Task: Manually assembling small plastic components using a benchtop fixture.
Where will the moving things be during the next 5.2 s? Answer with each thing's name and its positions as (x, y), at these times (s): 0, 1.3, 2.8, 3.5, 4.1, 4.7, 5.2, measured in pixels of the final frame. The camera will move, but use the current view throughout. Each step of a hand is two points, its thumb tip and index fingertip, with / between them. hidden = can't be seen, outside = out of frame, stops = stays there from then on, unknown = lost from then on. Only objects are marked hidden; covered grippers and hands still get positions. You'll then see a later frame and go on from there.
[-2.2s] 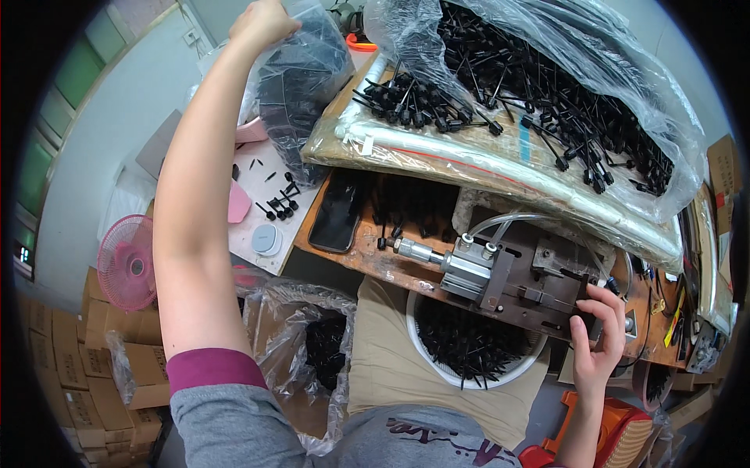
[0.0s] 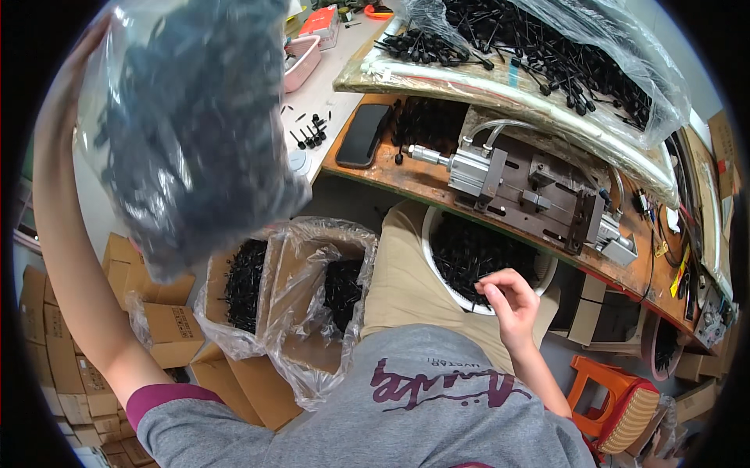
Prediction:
clear zip bag of black plastic parts: (193, 135) (400, 262) (398, 249) (408, 225) (373, 245) (365, 256) (365, 257)
left hand: (95, 45)/(104, 33) (303, 265)/(315, 256) (294, 264)/(294, 248) (300, 223)/(302, 215) (309, 256)/(313, 248) (310, 272)/(310, 262) (304, 265)/(304, 257)
right hand: (484, 288)/(482, 284) (501, 266)/(516, 253) (503, 257)/(508, 239) (523, 219)/(528, 210) (422, 260)/(407, 222) (402, 256)/(409, 243) (395, 255)/(398, 240)

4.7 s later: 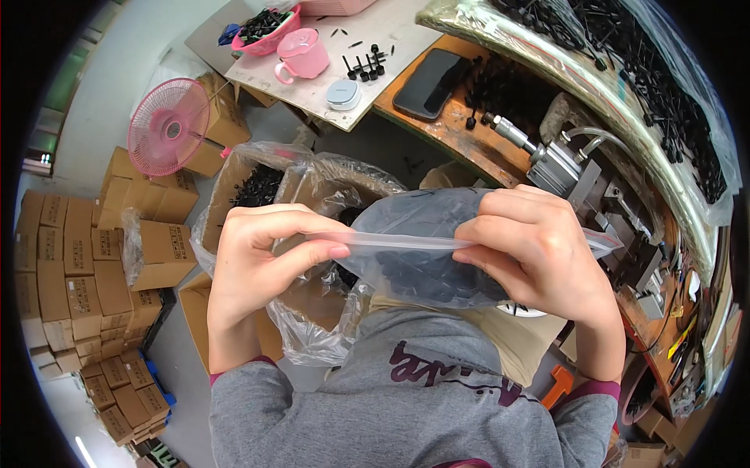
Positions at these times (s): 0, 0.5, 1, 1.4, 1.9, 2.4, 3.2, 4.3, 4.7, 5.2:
clear zip bag of black plastic parts: (424, 248) (422, 248) (425, 245) (438, 241) (452, 242) (458, 243) (456, 247) (443, 239) (437, 235) (439, 235)
left hand: (344, 250)/(347, 237) (336, 237)/(338, 228) (316, 228)/(319, 216) (333, 241)/(327, 231) (342, 240)/(338, 226) (373, 241)/(374, 217) (376, 258)/(374, 242) (381, 254)/(377, 240) (385, 245)/(384, 236) (397, 248)/(405, 237)
right hand: (470, 260)/(486, 248) (460, 253)/(470, 238) (495, 244)/(502, 230) (520, 243)/(532, 234) (544, 250)/(555, 236) (527, 253)/(537, 233) (516, 317)/(505, 251) (492, 249)/(504, 235) (480, 250)/(488, 238) (468, 265)/(472, 254)

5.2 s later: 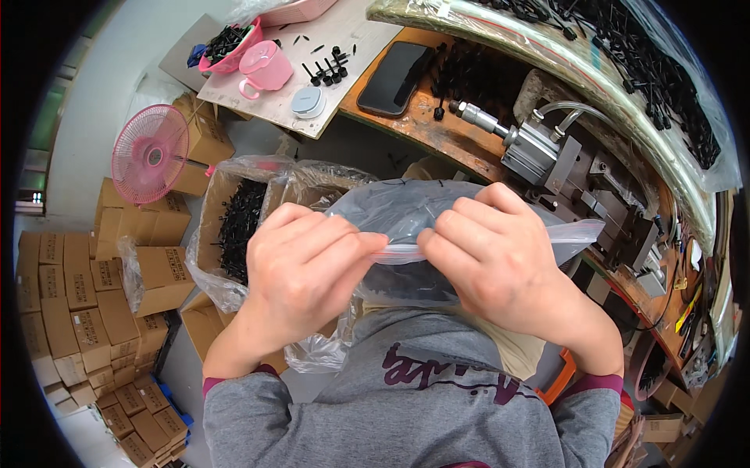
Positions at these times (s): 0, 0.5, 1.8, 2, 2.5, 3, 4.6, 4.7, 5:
clear zip bag of black plastic parts: (408, 236) (414, 241) (440, 235) (442, 233) (445, 235) (447, 234) (419, 237) (416, 237) (406, 248)
left hand: (367, 254)/(371, 242) (340, 250)/(338, 241) (387, 240)/(390, 229) (403, 238)/(411, 226) (427, 248)/(433, 235) (409, 262)/(419, 245) (346, 276)/(342, 266) (347, 276)/(343, 267) (327, 277)/(317, 270)
right hand: (443, 264)/(444, 253) (473, 256)/(469, 242) (537, 243)/(546, 231) (547, 242)/(552, 234) (553, 257)/(558, 245) (528, 284)/(540, 271) (431, 285)/(420, 267) (426, 288)/(416, 270) (428, 278)/(431, 266)

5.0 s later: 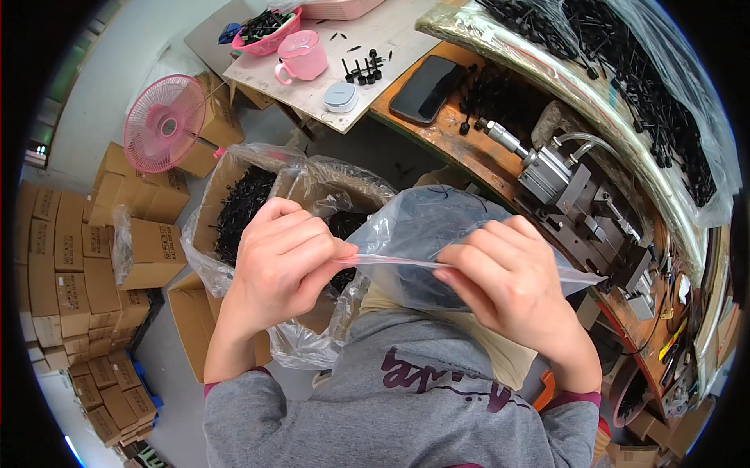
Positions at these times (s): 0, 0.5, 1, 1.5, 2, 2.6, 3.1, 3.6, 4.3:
clear zip bag of black plastic parts: (434, 243) (438, 250) (444, 248) (404, 294) outside outside outside outside outside
left hand: (351, 263)/(344, 254) (372, 269)/(371, 257) (369, 263)/(383, 252) (225, 276)/(204, 212) unknown
right hand: (449, 275)/(456, 262) (487, 284)/(490, 272) (512, 282)/(518, 274) (580, 251)/(591, 240) (599, 128)/(614, 65) (508, 305)/(503, 300) (494, 336)/(491, 332) (505, 333)/(502, 329) (480, 313)/(486, 306)

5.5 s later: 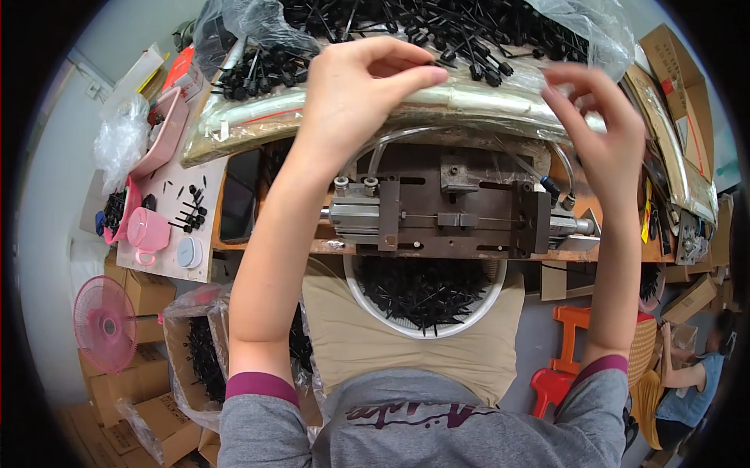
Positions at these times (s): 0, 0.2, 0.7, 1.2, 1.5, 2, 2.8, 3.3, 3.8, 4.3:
black plastic applicator wand: (443, 64) (446, 98) (459, 214) (457, 213) (459, 213) (454, 245) hidden hidden hidden hidden
black plastic applicator wand: hidden (477, 69) (482, 78) (528, 142) (514, 200) (470, 226) (458, 209) hidden hidden hidden
black plastic applicator wand: hidden hidden hidden hidden hidden hidden (393, 59) (445, 232) (457, 212) (460, 211)
left hand: (436, 76)/(425, 63) (453, 128)/(452, 102) (454, 278)/(456, 261) (451, 272)/(455, 254) (452, 274)/(456, 254) (429, 54)/(429, 46) (432, 12)/(443, 21) (439, 282)/(447, 249) (454, 270)/(456, 253) (451, 275)/(462, 247)
right hand: (549, 92)/(549, 79) (485, 75)/(483, 57) (487, 92)/(482, 60) (542, 174)/(538, 141) (515, 238)/(521, 212) (471, 289)/(474, 270) (458, 275)/(461, 259) (445, 56)/(450, 38) (449, 80)/(457, 70) (507, 240)/(509, 210)

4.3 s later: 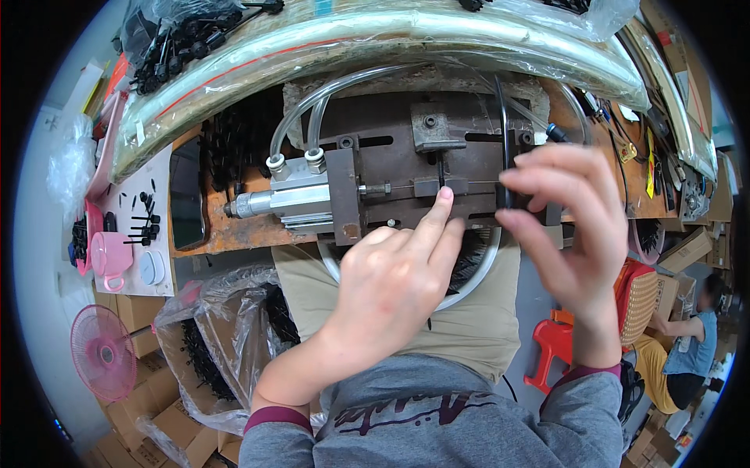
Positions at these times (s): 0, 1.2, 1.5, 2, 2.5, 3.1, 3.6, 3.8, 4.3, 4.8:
black plastic applicator wand: (505, 152) (438, 174) hidden hidden hidden hidden hidden hidden hidden hidden
black plastic applicator wand: hidden hidden (474, 130) (439, 179) (440, 172) hidden hidden hidden hidden hidden
bunch of black plastic wands: hidden hidden hidden hidden (553, 9) (565, 0) (510, 224) (534, 198) (555, 202) (531, 206)
black plastic applicator wand: hidden hidden hidden hidden hidden hidden (420, 249) (384, 241) (396, 230) (403, 195)
left hand: (439, 257)/(450, 222) (508, 0)/outside (450, 202)/(471, 147) (444, 257)/(444, 236) (443, 252)/(443, 231) (456, 243)/(465, 211) (401, 271)/(419, 224) (376, 290)/(372, 238) (390, 275)/(396, 248) (411, 268)/(419, 241)
right hand: (509, 215)/(513, 177) (449, 255)/(445, 236) (507, 42)/(512, 15) outside (544, 11)/outside (600, 18)/outside (543, 225)/(513, 185) (573, 207)/(553, 175) (564, 220)/(563, 182) (544, 228)/(547, 190)

